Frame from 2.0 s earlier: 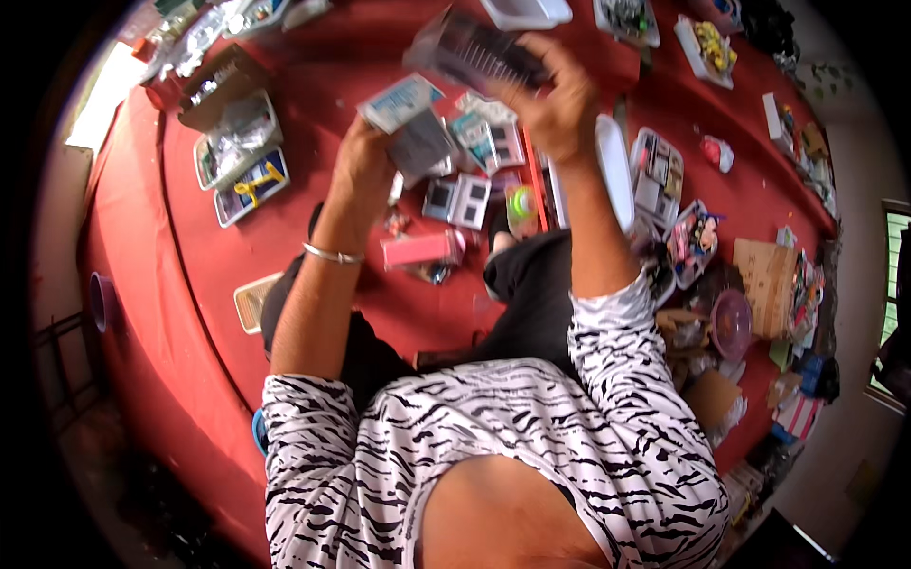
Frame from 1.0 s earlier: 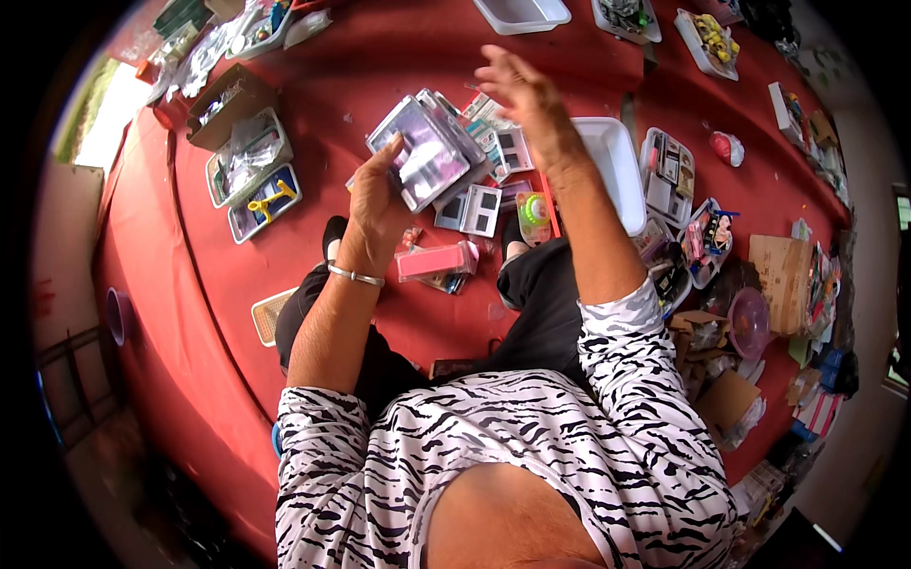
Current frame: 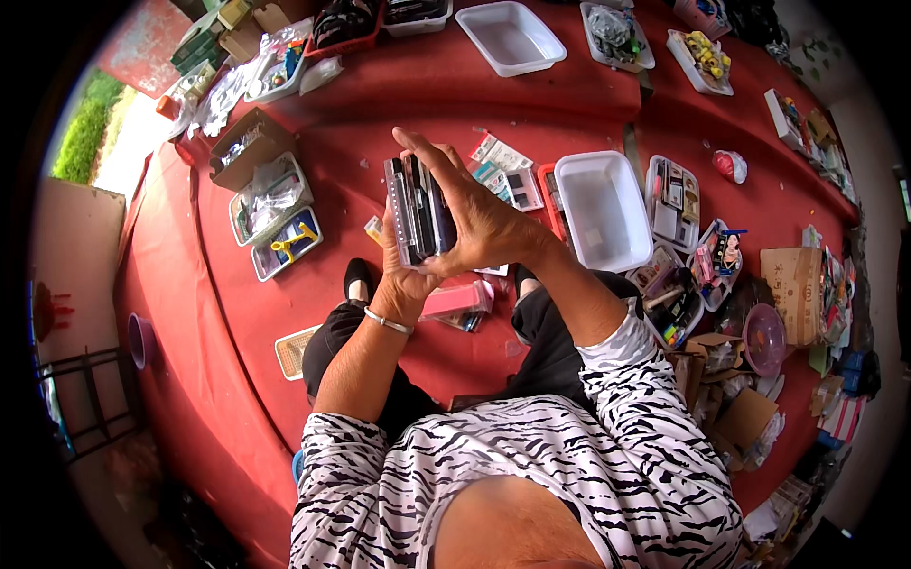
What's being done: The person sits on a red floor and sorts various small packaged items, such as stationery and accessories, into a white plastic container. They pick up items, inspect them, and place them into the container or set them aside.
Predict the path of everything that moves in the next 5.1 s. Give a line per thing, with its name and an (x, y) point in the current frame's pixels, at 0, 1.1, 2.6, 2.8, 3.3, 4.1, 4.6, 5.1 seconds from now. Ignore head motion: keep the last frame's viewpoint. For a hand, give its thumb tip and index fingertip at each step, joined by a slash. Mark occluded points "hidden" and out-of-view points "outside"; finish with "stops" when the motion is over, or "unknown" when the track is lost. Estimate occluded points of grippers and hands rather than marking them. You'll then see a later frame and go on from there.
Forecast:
stack of flat cosmetic cases: (420, 209) (357, 188) (340, 222) (343, 219) (386, 206) (395, 199) (398, 197) (394, 219)
clear case with purple contents: (400, 212) (339, 190) (327, 228) (330, 224) (377, 207) (389, 199) (389, 192) (389, 213)
black makeup case: (458, 257) (458, 257) (466, 241) (472, 239) (469, 252) (463, 113) (462, 192) (539, 218)
left hand: (389, 192)/(424, 172) (315, 177)/(336, 160) (309, 209)/(330, 194) (313, 205)/(334, 192) (364, 190)/(379, 185) (378, 179)/(392, 178) (397, 188)/(427, 184) (393, 203)/(416, 210)
right hand: (422, 277)/(411, 128) (444, 247)/(446, 236) (453, 260)/(467, 243) (460, 256)/(472, 240) (481, 261)/(486, 262) (503, 118)/(503, 125) (433, 201)/(462, 174) (449, 194)/(478, 184)

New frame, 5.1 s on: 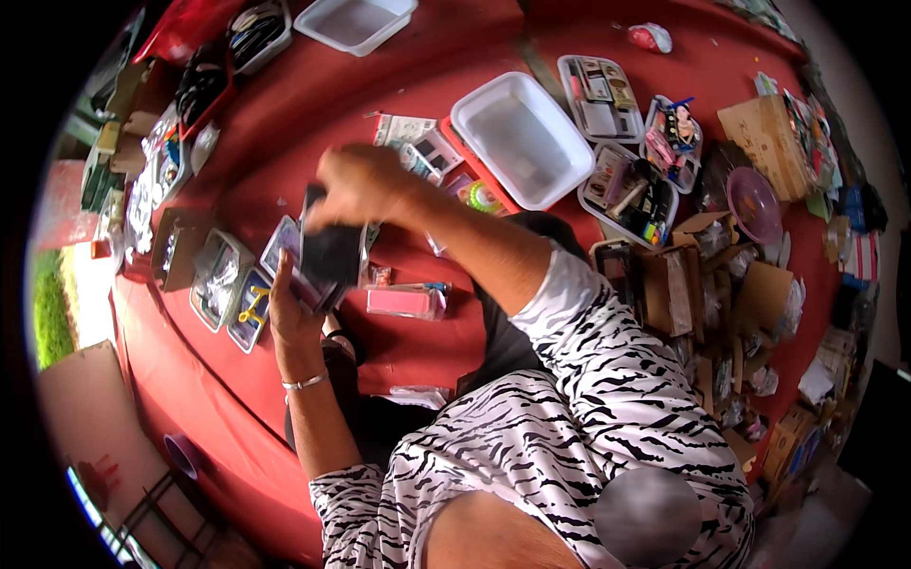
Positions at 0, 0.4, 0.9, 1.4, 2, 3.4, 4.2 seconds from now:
stack of flat cosmetic cases: (295, 263) (313, 248) (304, 234) (295, 245) (329, 252) (280, 247) (291, 257)
clear case with purple contents: (288, 260) (308, 250) hidden hidden hidden hidden hidden
black makeup case: (330, 249) (282, 177) (287, 234) (272, 256) (308, 259) hidden (277, 258)
left hand: (286, 250)/(311, 242) (280, 240)/(304, 224) (255, 255)/(279, 214) (260, 257)/(280, 219) (288, 262)/(324, 222) (251, 265)/(272, 240) (259, 266)/(287, 236)
right hand: (315, 222)/(345, 192) (299, 168)/(303, 146) (298, 233)/(306, 201) (275, 195)/(301, 168) (276, 202)/(292, 206) (261, 257)/(296, 203) (289, 280)/(302, 238)

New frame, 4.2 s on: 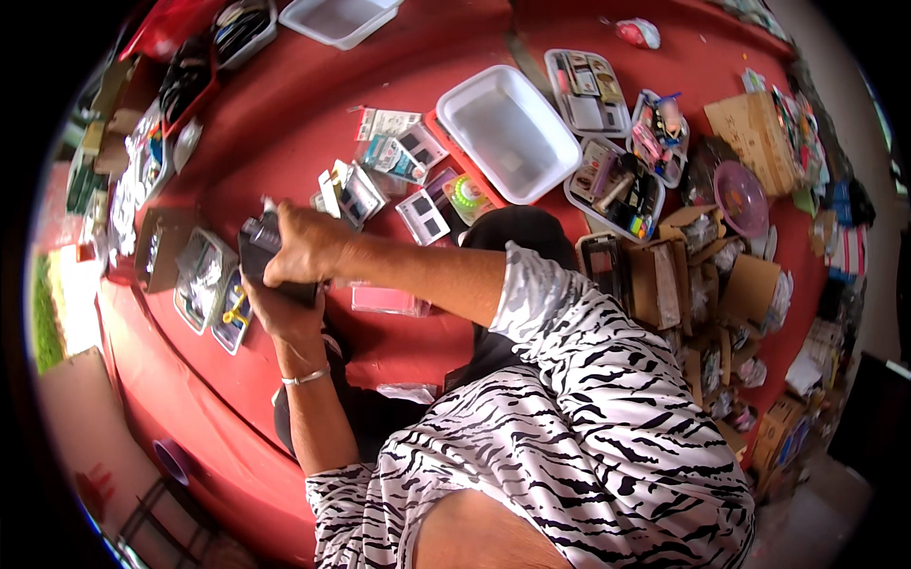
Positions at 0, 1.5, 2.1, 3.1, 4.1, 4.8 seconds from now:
stack of flat cosmetic cases: (275, 256) (288, 243) (292, 236) (525, 159) (523, 168) (523, 168)
black makeup case: (260, 257) (285, 249) (291, 237) hidden hidden hidden
left hand: (242, 267)/(270, 234) (254, 240)/(287, 212) (267, 237)/(231, 214) (260, 257)/(238, 248) (267, 250)/(242, 241) (253, 256)/(235, 244)
right hand: (273, 281)/(286, 236) (263, 236)/(290, 188) (295, 239)/(305, 219) (539, 159)/(523, 145) (532, 126)/(536, 129) (430, 140)/(433, 133)

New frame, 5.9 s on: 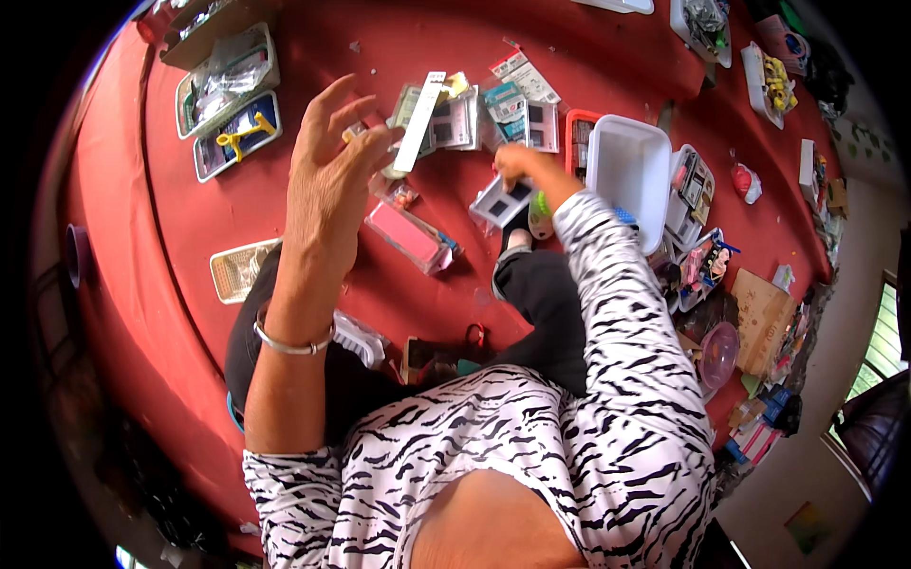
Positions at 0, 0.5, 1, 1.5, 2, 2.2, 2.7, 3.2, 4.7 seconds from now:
white makeup case: (501, 201) (534, 170) (566, 207) (523, 128) (538, 102) (522, 94) (550, 32) (554, 79) (613, 210)
left hand: (382, 127)/(359, 84) (452, 127)/(466, 142) (561, 256)/(560, 161) (517, 186)/(442, 62) (526, 167)/(467, 55) (535, 171)/(476, 58) (363, 48)/(376, 60) (359, 79)/(399, 76) (456, 166)/(468, 160)
right hand: (509, 189)/(502, 173) (584, 154)/(560, 131) (588, 164)/(569, 85) (622, 56)/(582, 58) (574, 86)/(558, 89) (573, 87)/(554, 80) (593, 86)/(597, 51) (624, 63)/(591, 54) (629, 200)/(624, 204)

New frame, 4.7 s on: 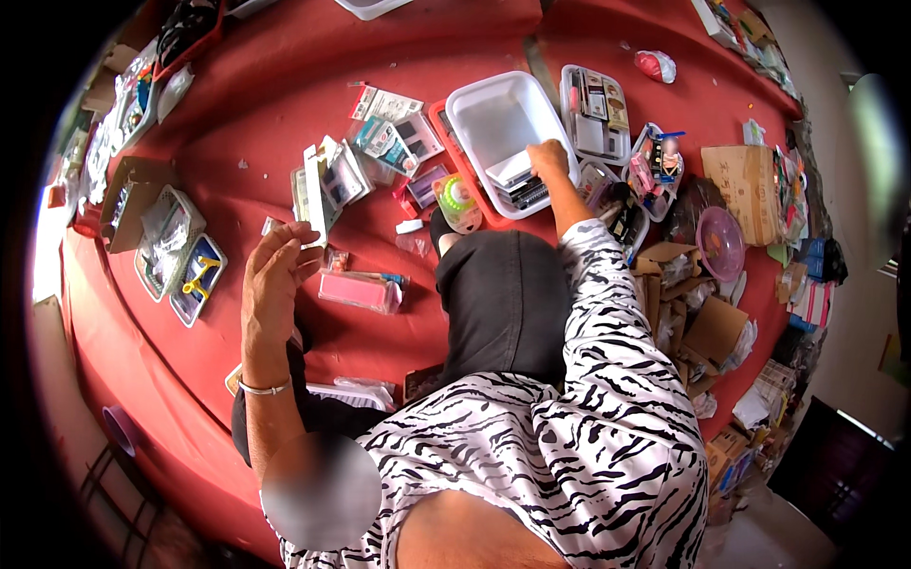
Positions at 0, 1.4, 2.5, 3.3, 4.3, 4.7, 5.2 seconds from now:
pink lip gloss blister pack: hidden (250, 217) (284, 175) (262, 216) (153, 329) (183, 405) (202, 382)
left hand: (286, 243)/(301, 229) (198, 271)/(201, 244) (221, 272)/(232, 249) (212, 256)/(216, 238) (229, 225)/(245, 211) (275, 237)/(302, 226) (287, 245)/(306, 221)
right hand: (529, 150)/(529, 156) (371, 292)/(372, 263) (354, 186)/(380, 175) (360, 169)/(363, 165) (261, 169)/(275, 144) (307, 68)/(329, 76) (283, 131)/(309, 140)

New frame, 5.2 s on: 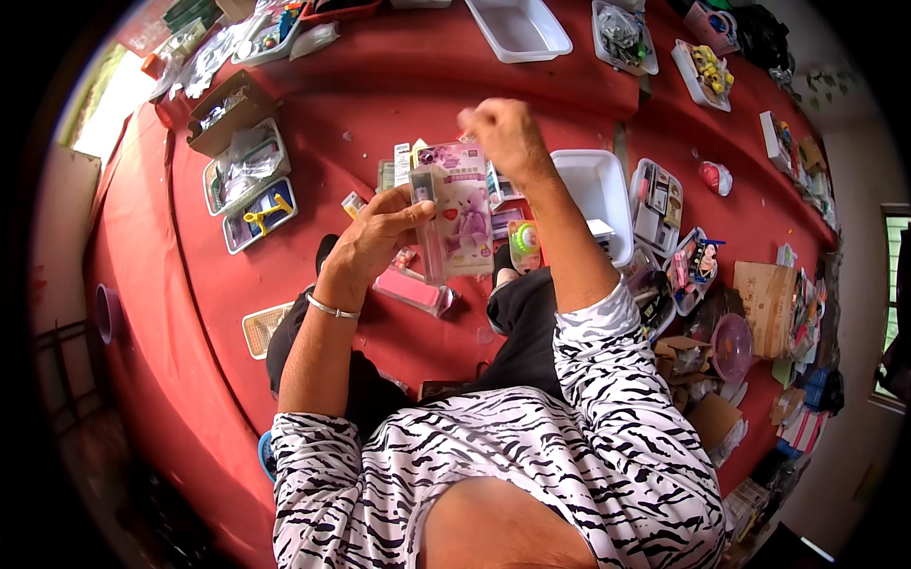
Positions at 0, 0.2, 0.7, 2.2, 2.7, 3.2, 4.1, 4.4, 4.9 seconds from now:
pink lip gloss blister pack: (453, 211) (405, 184) (339, 174) (374, 140) (378, 129) (374, 147) (624, 113) (634, 169) (600, 168)
left hand: (428, 201)/(440, 194) (396, 174)/(412, 176) (374, 167)/(383, 167) (376, 178)/(396, 171) (379, 169)/(385, 160) (374, 174)/(391, 168) (325, 173)/(332, 177) (341, 179)/(345, 185) (356, 191)/(361, 194)
right hand: (460, 117)/(471, 135) (475, 97)/(473, 124) (412, 197)/(411, 160) (393, 171)/(446, 57) (422, 135)/(481, 85) (519, 83)/(508, 92) (558, 113)/(568, 110) (580, 175)/(589, 176) (555, 201)/(560, 199)

